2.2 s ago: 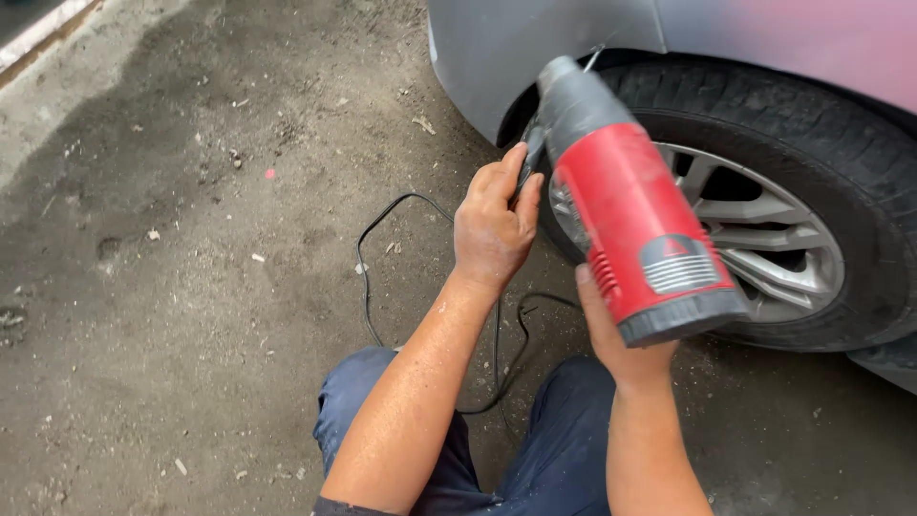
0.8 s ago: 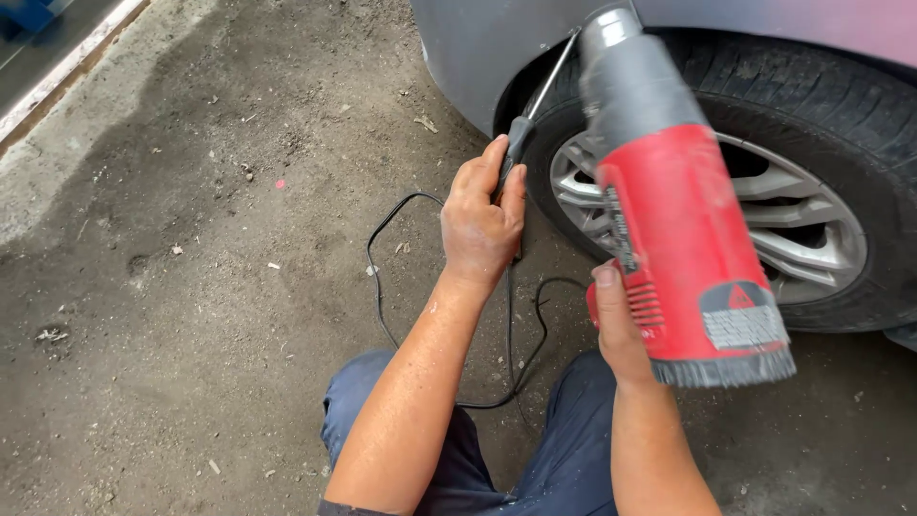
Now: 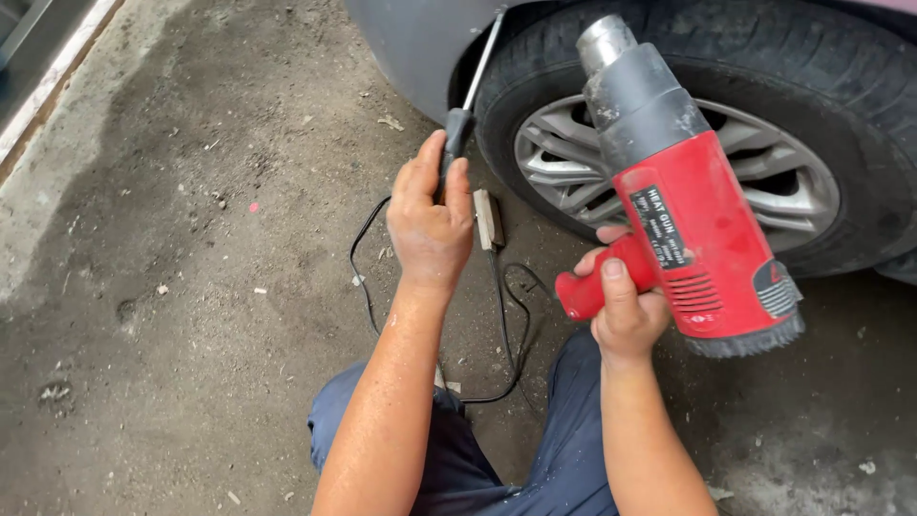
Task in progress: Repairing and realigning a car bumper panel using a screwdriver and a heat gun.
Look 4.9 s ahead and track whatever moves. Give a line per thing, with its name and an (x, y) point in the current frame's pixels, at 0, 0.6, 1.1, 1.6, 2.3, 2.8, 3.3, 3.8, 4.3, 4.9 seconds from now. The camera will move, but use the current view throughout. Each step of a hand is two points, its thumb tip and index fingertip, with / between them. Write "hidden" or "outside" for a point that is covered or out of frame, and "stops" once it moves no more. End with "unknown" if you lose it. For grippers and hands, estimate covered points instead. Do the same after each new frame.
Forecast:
red and gray heat gun: (685, 208) (652, 215) (621, 210) (608, 211) (643, 200) (608, 190) (553, 182) (591, 182) (641, 202) (656, 208)
black-handled screwdriver: (458, 125) (452, 125) (446, 124) (441, 132) (436, 125) stops
left hand: (458, 162)/(438, 132) (446, 163)/(429, 133) (439, 165)/(419, 135) (436, 172)/(415, 142) (431, 162)/(412, 134) stops
right hand: (611, 261)/(619, 231) (591, 264)/(599, 233) (577, 262)/(587, 231) (569, 267)/(581, 235) (601, 259)/(607, 225) (575, 248)/(582, 216) (531, 235)/(529, 220) (551, 238)/(554, 213) (577, 245)/(588, 209) (588, 256)/(599, 220)

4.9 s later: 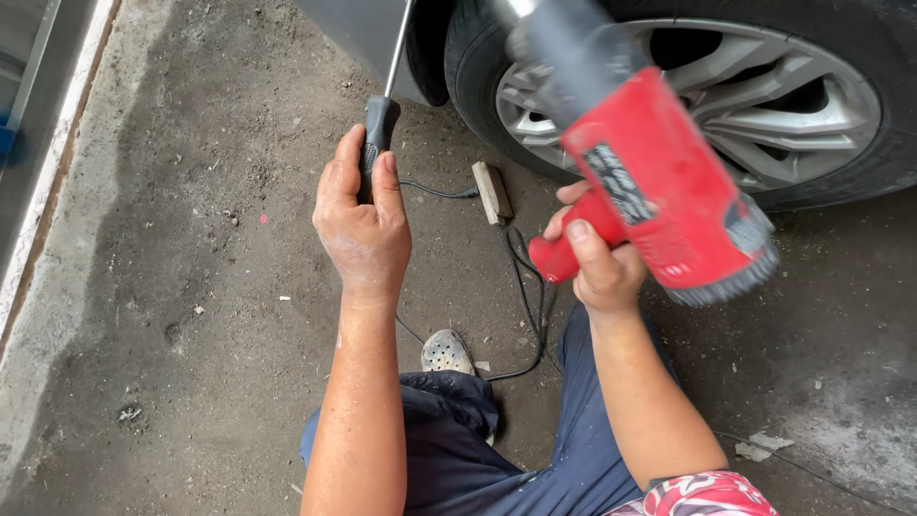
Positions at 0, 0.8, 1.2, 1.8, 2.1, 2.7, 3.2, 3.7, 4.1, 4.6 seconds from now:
red and gray heat gun: (645, 161) (575, 162) (565, 165) (639, 135) (556, 171) (613, 147) (583, 147) (543, 160) (629, 142) (670, 161)
right hand: (575, 226)/(584, 185) (549, 232)/(575, 188) (544, 236)/(560, 192) (561, 219)/(575, 205) (533, 240)/(559, 185) (562, 223)/(569, 189) (550, 222)/(557, 190) (533, 231)/(541, 199) (577, 223)/(582, 180) (604, 240)/(609, 188)

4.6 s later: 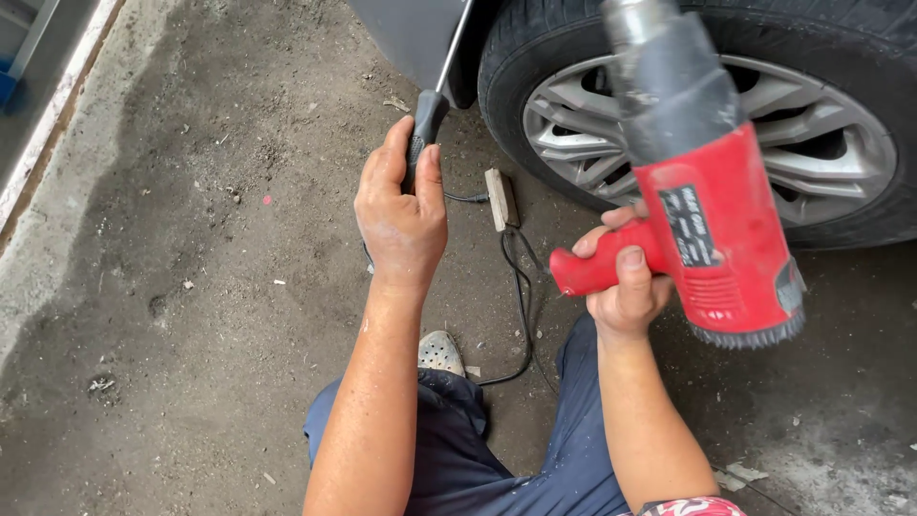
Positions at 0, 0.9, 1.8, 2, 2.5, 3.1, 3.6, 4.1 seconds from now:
red and gray heat gun: (702, 186) (602, 180) (604, 185) (705, 173) (616, 174) (609, 176) (594, 166) (658, 151)
right hand: (630, 255)/(636, 206) (569, 243)/(573, 214) (578, 243)/(592, 204) (633, 247)/(633, 200) (581, 238)/(591, 198) (579, 236)/(588, 197) (570, 227)/(581, 191) (603, 224)/(611, 181)

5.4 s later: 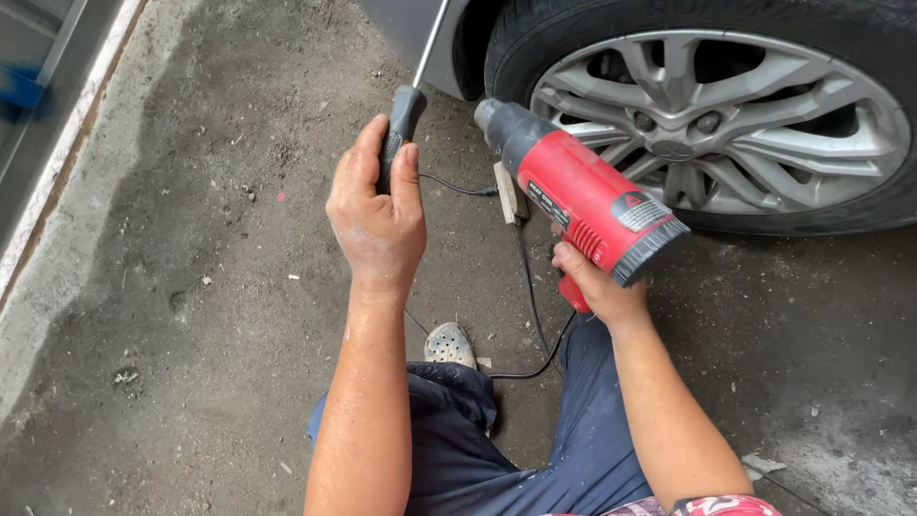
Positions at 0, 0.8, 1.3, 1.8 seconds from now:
red and gray heat gun: (576, 186) (587, 263) (572, 277) (578, 275)
black-handled screwdriver: (408, 103) (371, 210) (455, 235) (445, 243)
left hand: (408, 145)/(384, 116) (372, 230)/(355, 207) (453, 250)/(436, 244) (448, 259)/(425, 260)
right hand: (566, 245)/(575, 211) (621, 291)/(611, 255) (608, 298)/(594, 265) (612, 306)/(601, 267)

